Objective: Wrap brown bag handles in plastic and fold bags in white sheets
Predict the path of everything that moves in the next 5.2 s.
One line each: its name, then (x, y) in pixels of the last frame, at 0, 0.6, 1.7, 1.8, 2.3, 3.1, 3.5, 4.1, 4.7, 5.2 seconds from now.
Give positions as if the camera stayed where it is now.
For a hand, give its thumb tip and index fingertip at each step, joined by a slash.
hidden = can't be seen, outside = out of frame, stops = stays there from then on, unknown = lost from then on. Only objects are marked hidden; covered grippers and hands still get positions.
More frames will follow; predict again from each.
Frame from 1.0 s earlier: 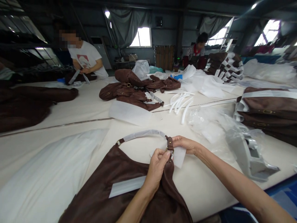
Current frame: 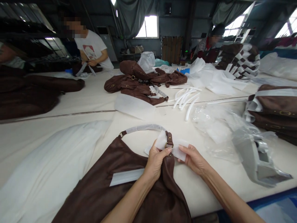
brown leather handbag: (125, 192) (123, 198) (121, 192) (123, 189) (123, 189) (117, 201) (115, 201) (127, 186) (143, 181) (142, 181)
small white wrapping sheet: (174, 147) (170, 142) (160, 141) (160, 141) (160, 143) (159, 147) (161, 146) (167, 148) (179, 154) (179, 155)
left hand: (172, 148)/(168, 140) (165, 140)/(162, 138) (164, 139)/(162, 139) (158, 137)/(160, 139) (161, 140)/(166, 142) (157, 139)/(161, 146) (155, 140)/(161, 149) (172, 152)/(169, 155) (186, 158)/(180, 159) (184, 159)/(179, 158)
right hand: (179, 145)/(176, 146) (173, 142)/(173, 142) (166, 140)/(167, 147) (165, 139)/(167, 147) (163, 141)/(164, 147) (161, 149)/(161, 155) (162, 148)/(164, 153) (171, 152)/(172, 158) (281, 160)/(285, 171) outside/(296, 167)

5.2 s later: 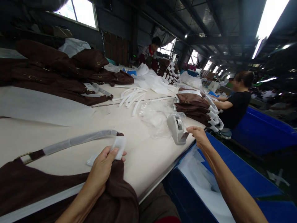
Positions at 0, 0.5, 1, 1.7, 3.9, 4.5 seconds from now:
brown leather handbag: (60, 195) (54, 198) outside outside outside (88, 192)
small white wrapping sheet: (119, 147) (118, 149) (120, 150) (119, 152) (132, 144) (132, 144)
left hand: (123, 147)/(120, 151) (122, 147)/(120, 152) (119, 148)/(121, 154) (116, 149)/(120, 156) unknown
right hand: (188, 124)/(189, 129) (185, 145)/(190, 151) (125, 150)/(130, 154) (124, 152)/(127, 157) (100, 191)/(84, 187) (161, 128)/(159, 128)

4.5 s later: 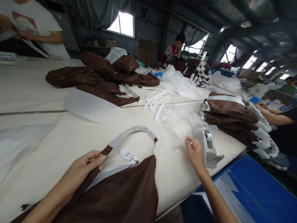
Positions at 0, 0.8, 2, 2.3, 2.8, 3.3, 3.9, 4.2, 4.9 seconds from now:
brown leather handbag: (109, 198) outside outside outside outside outside outside outside outside
small white wrapping sheet: hidden (205, 146) (106, 171) (94, 175) (91, 164) (93, 166) (88, 162) stops
left hand: (107, 156)/(100, 166) (99, 159)/(95, 166) (87, 164)/(90, 167) (89, 165)/(84, 161) (84, 165)/(87, 155) (88, 165)/(97, 161) (90, 165)/(98, 163) (78, 164)/(95, 159) (82, 170)/(88, 166)
right hand: (186, 140)/(184, 139) (199, 144)/(205, 142) (112, 166)/(115, 161) (92, 163)/(95, 160) (84, 161)/(93, 154) (109, 168)/(107, 158) (94, 162)/(100, 162) (94, 160)/(100, 159) (94, 163)/(95, 160)

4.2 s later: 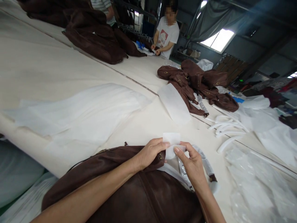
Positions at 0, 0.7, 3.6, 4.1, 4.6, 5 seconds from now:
brown leather handbag: (130, 192) (130, 187) hidden (154, 205) (143, 199) (143, 190)
small white wrapping sheet: (172, 145) (173, 148) hidden (179, 155) (175, 154) (174, 153)
left hand: (174, 145)/(177, 149) (175, 153)/(173, 150) unknown
right hand: (176, 148)/(175, 149) (177, 152)/(174, 148) outside outside (176, 160)/(175, 169) (174, 158)/(172, 168)

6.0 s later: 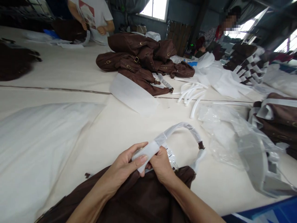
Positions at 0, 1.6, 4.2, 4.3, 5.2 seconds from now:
brown leather handbag: (137, 201) (159, 181) (141, 154) stops
left hand: (147, 157)/(150, 146) (145, 211)/(149, 182) unknown
right hand: (141, 150)/(144, 156) (165, 129)/(160, 124) unknown

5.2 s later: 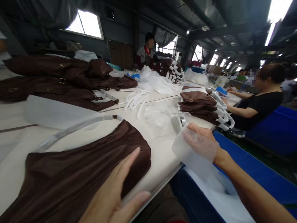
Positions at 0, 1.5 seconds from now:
brown leather handbag: (79, 177) (92, 187)
translucent white wrapping sheet: (195, 152) (174, 178)
left hand: (140, 188)/(134, 154) (108, 144)/(106, 152)
right hand: (186, 133)/(191, 137) (172, 166)/(180, 174)

